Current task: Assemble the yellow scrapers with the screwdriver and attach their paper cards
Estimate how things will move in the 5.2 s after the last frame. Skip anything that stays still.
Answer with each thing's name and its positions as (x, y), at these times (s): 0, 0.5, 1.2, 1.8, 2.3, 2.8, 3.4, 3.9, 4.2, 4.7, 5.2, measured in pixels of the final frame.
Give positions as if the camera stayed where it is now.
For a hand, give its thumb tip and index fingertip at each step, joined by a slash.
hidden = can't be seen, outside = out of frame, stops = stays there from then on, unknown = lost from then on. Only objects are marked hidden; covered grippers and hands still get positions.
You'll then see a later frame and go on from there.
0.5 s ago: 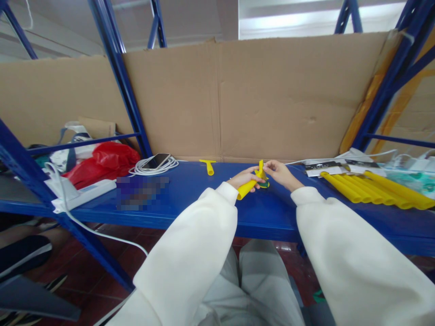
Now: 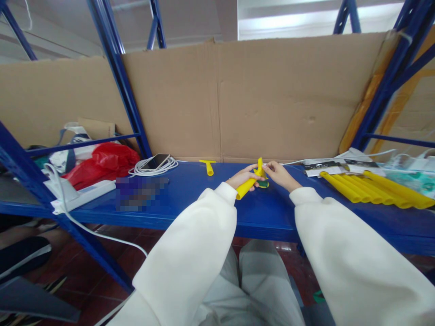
yellow scraper: (249, 183) (247, 180) (242, 178) stops
green and yellow screwdriver: (262, 184) (262, 184) (270, 166) (277, 159) (276, 160) stops
left hand: (262, 179)/(262, 165) (257, 174)/(253, 162) (249, 171)/(246, 162) (253, 175)/(252, 164) (253, 174)/(252, 164) (254, 174)/(254, 165) (251, 175)/(250, 165) stops
right hand: (260, 165)/(265, 169) (257, 174)/(263, 176) (270, 153)/(275, 162) (289, 146)/(288, 157) (288, 146)/(288, 158) (289, 149)/(287, 158) (285, 149)/(283, 158) (286, 150)/(282, 153) (288, 146)/(283, 156) (284, 150)/(284, 156) (287, 145)/(281, 156)

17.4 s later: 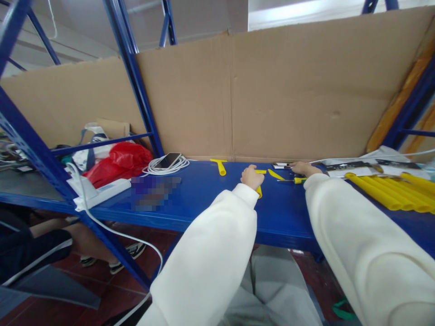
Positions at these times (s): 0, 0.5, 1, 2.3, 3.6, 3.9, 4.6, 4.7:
yellow scraper: (258, 184) (258, 184) (257, 185) (257, 184) (236, 169) (236, 167) (243, 165) (245, 166)
black and white paper card: (284, 165) (283, 158) (272, 167) (274, 153) (274, 158) (270, 160) (270, 161) (266, 162)
left hand: (258, 177)/(256, 166) (258, 172)/(257, 164) (260, 165)/(262, 167) (261, 174)/(253, 170) (230, 161)/(232, 159) (232, 158)/(231, 157) (245, 159)/(245, 159) (248, 161)/(248, 159)

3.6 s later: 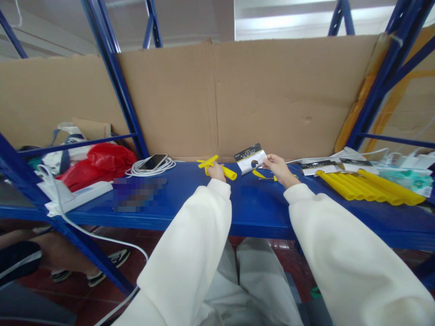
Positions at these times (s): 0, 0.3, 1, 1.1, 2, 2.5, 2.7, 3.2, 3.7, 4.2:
yellow scraper: (220, 168) (220, 166) (226, 165) (228, 165) (255, 178) (259, 177) (261, 178) (262, 179) (261, 181) (263, 184)
black and white paper card: (250, 158) (246, 160) (246, 161) (243, 162) (245, 160) (246, 161) (247, 161) (247, 164) (246, 167) (245, 171)
left hand: (215, 162)/(217, 160) (216, 158)/(216, 158) (228, 160)/(228, 160) (231, 161)/(230, 159) (232, 157)/(236, 160) (231, 156)/(238, 161) (240, 158)/(241, 162) (245, 166)/(242, 164) (241, 169)/(239, 162) (238, 171)/(238, 163)
right hand: (258, 157)/(263, 161) (255, 160)/(259, 163) (251, 163)/(257, 166) (251, 164)/(257, 167) (254, 165)/(255, 164) (256, 164)/(257, 164) (257, 165)/(258, 164) (254, 168)/(256, 164) (249, 172)/(255, 165) (250, 180)/(251, 175)

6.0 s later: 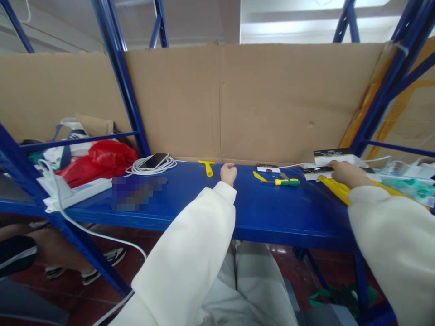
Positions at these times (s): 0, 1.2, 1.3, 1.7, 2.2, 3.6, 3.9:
yellow scraper: (208, 168) (208, 168) (208, 168) (208, 168) (208, 168) (230, 172) (227, 176)
left hand: (234, 169)/(235, 163) (228, 175)/(226, 163) (213, 170)/(209, 159) (184, 171)/(176, 163) (206, 172)/(204, 165) (225, 174)/(226, 172) (232, 179)/(236, 171)

